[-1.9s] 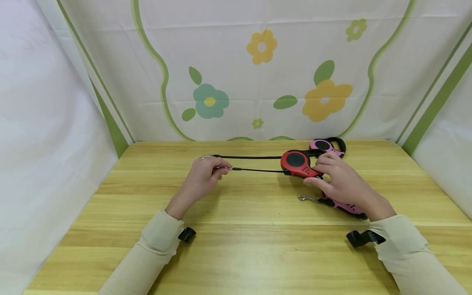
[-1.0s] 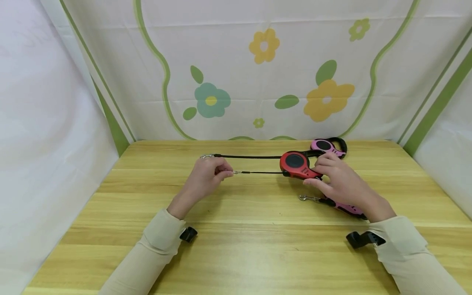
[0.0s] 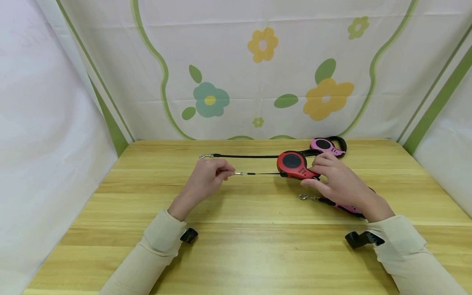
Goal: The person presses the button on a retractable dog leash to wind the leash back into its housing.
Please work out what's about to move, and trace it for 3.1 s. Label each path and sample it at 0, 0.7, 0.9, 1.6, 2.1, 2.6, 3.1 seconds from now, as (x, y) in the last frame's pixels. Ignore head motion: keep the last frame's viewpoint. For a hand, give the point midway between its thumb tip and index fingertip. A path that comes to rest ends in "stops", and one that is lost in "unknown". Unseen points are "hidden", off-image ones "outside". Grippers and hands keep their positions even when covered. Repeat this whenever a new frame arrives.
red retractable dog leash: (298, 166) (293, 167) (291, 168) (289, 170) (289, 171) (301, 166) (324, 161)
left hand: (233, 175) (238, 177) (240, 178) (246, 183) (248, 184) (255, 177) (273, 168)
right hand: (308, 183) (303, 183) (302, 185) (300, 188) (300, 188) (311, 182) (333, 176)

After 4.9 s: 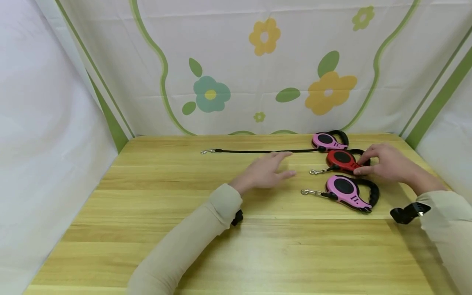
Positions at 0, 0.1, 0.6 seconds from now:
left hand: (295, 162) (282, 156) (232, 144)
right hand: (358, 169) (357, 161) (343, 141)

